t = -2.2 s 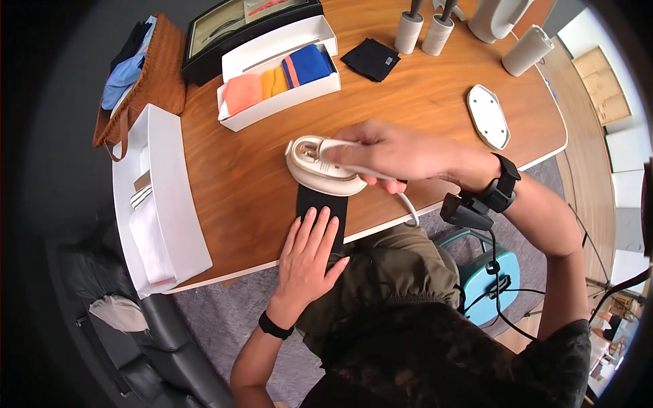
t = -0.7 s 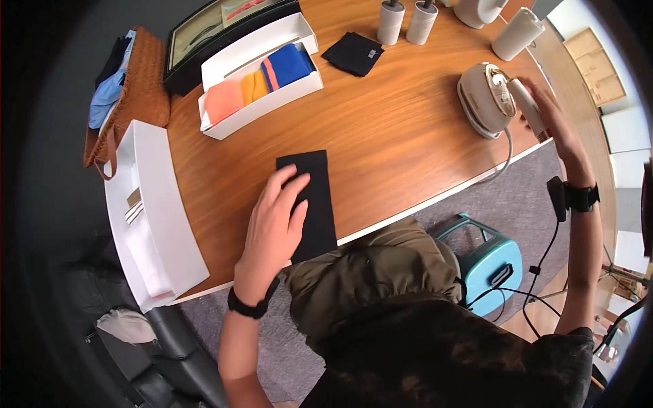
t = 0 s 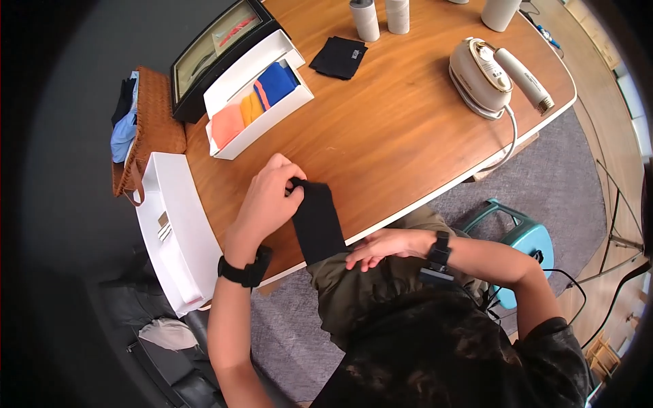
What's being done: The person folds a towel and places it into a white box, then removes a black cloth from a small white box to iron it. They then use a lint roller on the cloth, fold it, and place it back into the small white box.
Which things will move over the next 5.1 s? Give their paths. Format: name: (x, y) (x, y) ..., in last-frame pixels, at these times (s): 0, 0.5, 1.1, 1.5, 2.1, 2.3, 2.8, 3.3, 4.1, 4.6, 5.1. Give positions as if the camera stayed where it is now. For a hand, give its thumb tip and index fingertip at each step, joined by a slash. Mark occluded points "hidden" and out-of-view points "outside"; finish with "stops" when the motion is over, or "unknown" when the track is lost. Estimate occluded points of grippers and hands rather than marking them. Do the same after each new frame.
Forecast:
cream handheld iron: (484, 78) (484, 78) (484, 78) (484, 78) (484, 78) (484, 78) (484, 78) (477, 78) (257, 224) (243, 240) (247, 238)
long black cloth: (319, 221) (276, 282) (322, 161) stops
left hand: (301, 191)/(300, 183) (225, 284)/(213, 284) (256, 247)/(261, 239) (306, 218)/(287, 187) (321, 220)/(300, 189) (320, 221)/(298, 190) (320, 227)/(296, 199) (350, 214)/(322, 181) (250, 238)/(242, 228) (238, 249)/(222, 232) (240, 243)/(233, 219)
right hand: (350, 259)/(347, 258) (384, 300)/(360, 286) (406, 141)/(395, 119) (342, 191)/(332, 156) (415, 152)/(416, 118) (464, 138)/(467, 113) (445, 125)/(451, 109) (490, 70)/(507, 65) (265, 225)/(260, 195) (246, 239)/(238, 218) (251, 237)/(238, 223)

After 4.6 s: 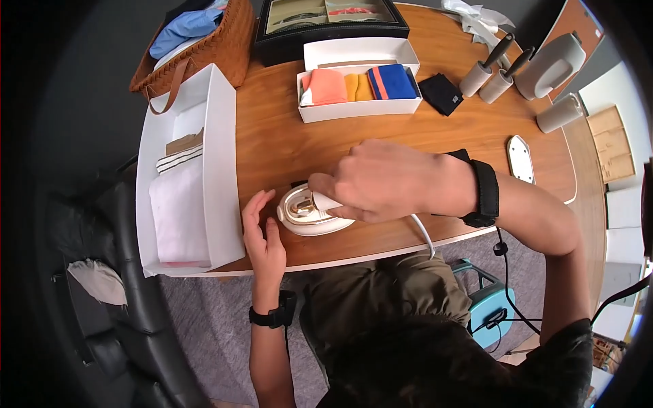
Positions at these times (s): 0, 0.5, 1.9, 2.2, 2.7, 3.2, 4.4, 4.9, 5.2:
cream handheld iron: (316, 210) (318, 209) (315, 197) (319, 178) (339, 194) (334, 202) (342, 188) (343, 179) (350, 186)
left hand: (272, 219)/(264, 192) (274, 214)/(282, 183) (298, 222)/(283, 179) (297, 220)/(285, 175) (299, 221)/(294, 183) (296, 206)/(298, 185) (294, 204)/(294, 181) (294, 203)/(293, 180) unknown
right hand: (337, 210)/(333, 183) (337, 210)/(325, 188) (347, 195)/(343, 178) (345, 169)/(354, 166) (367, 183)/(368, 173) (359, 191)/(369, 191) (369, 177)/(370, 168) (367, 165)/(369, 159) (376, 179)/(376, 166)

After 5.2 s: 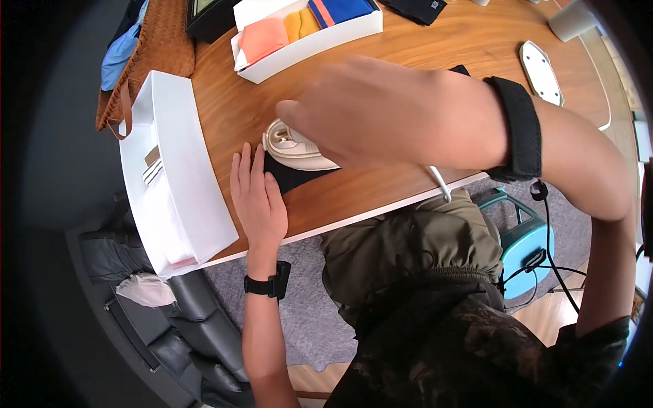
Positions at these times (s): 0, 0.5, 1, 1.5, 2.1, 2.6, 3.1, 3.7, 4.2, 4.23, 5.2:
cream handheld iron: (302, 146) (291, 137) (303, 141) (304, 137) (308, 137) (305, 136) (299, 137) (306, 141) (303, 138) (306, 138) (307, 143)
right hand: (330, 130)/(322, 114) (310, 116)/(303, 105) (331, 122)/(329, 109) (328, 119)/(326, 105) (333, 120)/(327, 106) (331, 122)/(326, 105) (326, 121)/(324, 108) (331, 126)/(326, 108) (325, 123)/(320, 107) (329, 125)/(323, 108) (336, 132)/(331, 114)

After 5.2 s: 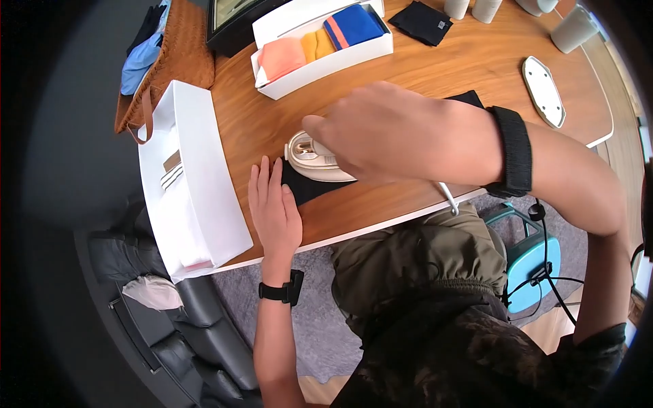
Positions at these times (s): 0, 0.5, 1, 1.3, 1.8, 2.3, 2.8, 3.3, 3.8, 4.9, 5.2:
cream handheld iron: (323, 158) (321, 163) (324, 167) (340, 168) (345, 169) (354, 168) (352, 167) (359, 164) (362, 160) (346, 160) (335, 154)
right hand: (350, 148)/(346, 132) (350, 152)/(344, 136) (355, 158)/(347, 139) (372, 164)/(362, 142) (376, 165)/(364, 144) (382, 161)/(373, 141) (383, 162)/(375, 142) (395, 162)/(383, 141) (396, 157)/(387, 136) (374, 151)/(368, 133) (364, 145)/(358, 129)

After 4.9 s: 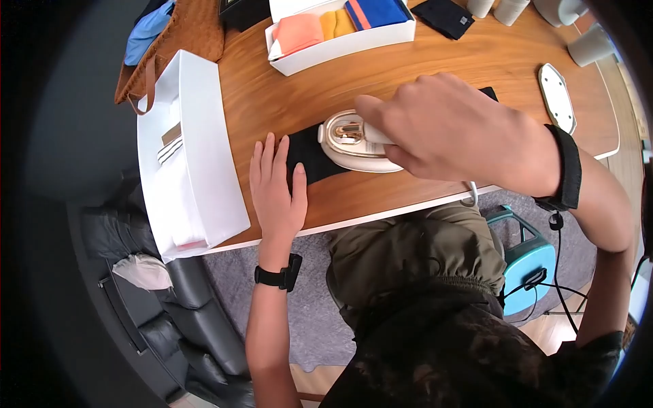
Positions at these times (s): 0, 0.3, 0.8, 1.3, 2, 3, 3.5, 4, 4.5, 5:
cream handheld iron: (361, 141) (350, 133) (350, 129) (347, 127) (357, 131) stops
right hand: (392, 133)/(387, 114) (382, 127)/(377, 109) (379, 122)/(374, 100) (375, 118)/(369, 97) (387, 118)/(382, 101) (384, 118)/(385, 101) (385, 121)/(384, 99) (385, 123)/(376, 93) stops

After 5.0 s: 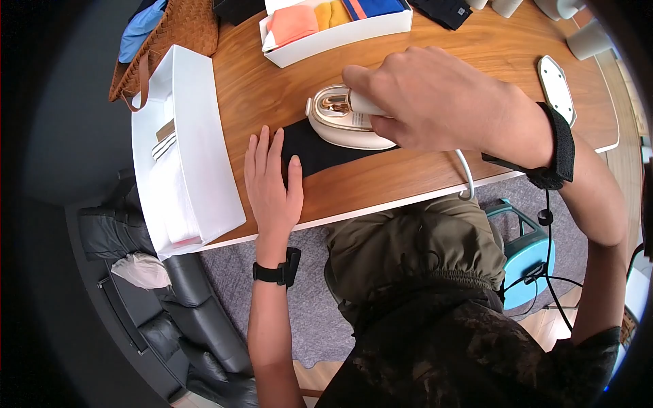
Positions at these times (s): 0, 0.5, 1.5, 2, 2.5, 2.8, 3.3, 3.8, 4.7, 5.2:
right hand: (382, 112)/(372, 83) (380, 112)/(371, 82) (377, 113)/(370, 82) (377, 112)/(371, 82) (379, 108)/(378, 86) (375, 105)/(374, 82) (376, 101)/(374, 81) (375, 106)/(369, 76) (378, 106)/(372, 80) (381, 112)/(374, 85)

